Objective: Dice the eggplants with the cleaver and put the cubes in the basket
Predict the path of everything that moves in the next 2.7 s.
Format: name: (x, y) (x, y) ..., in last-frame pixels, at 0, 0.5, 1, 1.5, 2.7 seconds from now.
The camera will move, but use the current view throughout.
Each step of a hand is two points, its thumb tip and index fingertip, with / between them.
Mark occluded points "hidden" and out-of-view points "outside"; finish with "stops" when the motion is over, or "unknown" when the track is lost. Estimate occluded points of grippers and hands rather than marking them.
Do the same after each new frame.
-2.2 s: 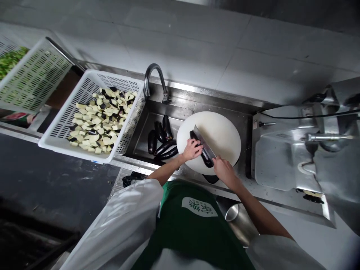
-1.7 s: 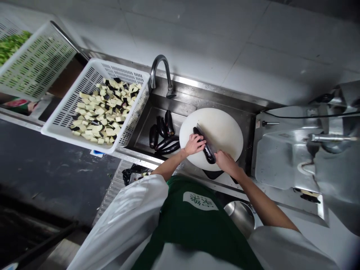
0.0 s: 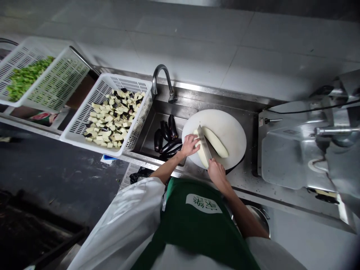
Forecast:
steel cleaver: (205, 146) (201, 138) (213, 162) (224, 142) (220, 150)
left hand: (199, 145)/(200, 141) (200, 145)/(201, 141) (200, 145)/(200, 139) (204, 139)/(204, 135) (209, 140)/(208, 135)
right hand: (211, 161)/(211, 164) (208, 151)/(208, 153) (230, 190)/(230, 196) (236, 161)/(238, 163) (232, 167)/(232, 169)

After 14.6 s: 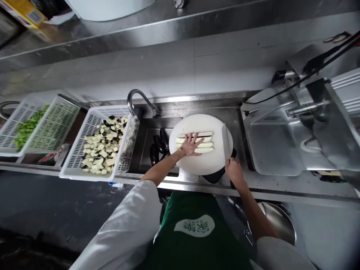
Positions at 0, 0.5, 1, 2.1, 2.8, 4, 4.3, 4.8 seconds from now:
steel cleaver: (226, 143) (215, 144) (210, 139) (204, 135) (202, 132) (193, 134) (188, 135) (184, 137)
left hand: (200, 156)/(203, 139) (197, 152)/(194, 134) (199, 151)/(196, 136) (198, 147)/(197, 137) (194, 145)/(192, 137) (185, 141)/(184, 136) (185, 145)/(185, 138) (182, 144)/(181, 137)
right hand: (226, 161)/(226, 162) (219, 158)/(219, 164) (219, 160)/(217, 160) (209, 153)/(211, 154) (206, 148)/(208, 149) (198, 149)/(199, 150) (193, 154)/(193, 153) (188, 153)/(190, 154)

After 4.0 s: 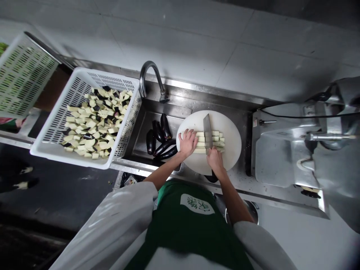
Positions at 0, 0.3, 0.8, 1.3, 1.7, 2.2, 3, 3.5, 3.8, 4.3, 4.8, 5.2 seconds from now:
steel cleaver: (208, 132) (201, 132) (197, 133) (195, 133) (194, 134) (236, 159) (201, 160) (201, 166) (216, 176) (229, 177) (213, 172) (200, 173)
left hand: (197, 138)/(197, 132) (196, 142)/(196, 134) (193, 140)/(192, 132) (184, 139)/(183, 130) (187, 139)/(188, 132) (197, 152)/(201, 135) (185, 150)/(185, 150) (186, 150)/(187, 150) (189, 150)/(189, 145) (191, 147)/(192, 144) (176, 154)/(176, 151) (157, 166)/(157, 163)
right hand: (210, 149)/(210, 150) (203, 153)/(202, 151) (199, 151)/(199, 152) (197, 151)/(197, 151) (199, 150)/(198, 151) (233, 174)/(235, 180) (211, 179)/(213, 182) (212, 186)/(212, 188) (227, 198)/(226, 200) (230, 197)/(231, 203) (214, 187)/(218, 193) (203, 188)/(208, 192)

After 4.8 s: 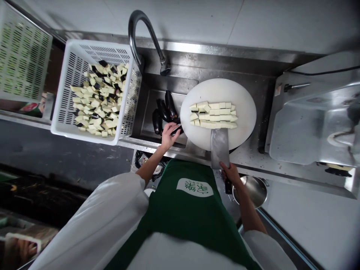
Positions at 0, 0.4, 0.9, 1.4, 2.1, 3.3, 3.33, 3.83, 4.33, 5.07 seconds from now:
steel cleaver: (220, 149) (206, 150) (172, 135) (218, 157) (203, 150) hidden hidden hidden hidden (174, 113)
metal faucet handle: (165, 70) (165, 70) (165, 70) (165, 70) (165, 70) (169, 72) (169, 73) (174, 78) (173, 78) (170, 69)
left hand: (179, 130)/(180, 127) (162, 143)/(162, 141) (144, 117)/(147, 117) (150, 114)/(154, 115) (153, 130)/(155, 131) (178, 81)/(177, 70) (179, 82)/(177, 71) (176, 81)/(178, 81) (176, 81)/(179, 82) (170, 74)/(174, 77)
right hand: (220, 163)/(225, 169) (209, 164)/(214, 168) (180, 147)/(183, 150) (215, 171)/(221, 181) (203, 165)/(208, 172) (157, 116)/(162, 118) (157, 115)/(161, 116) (156, 111)/(155, 114) (166, 112)/(166, 114) (182, 132)/(171, 121)

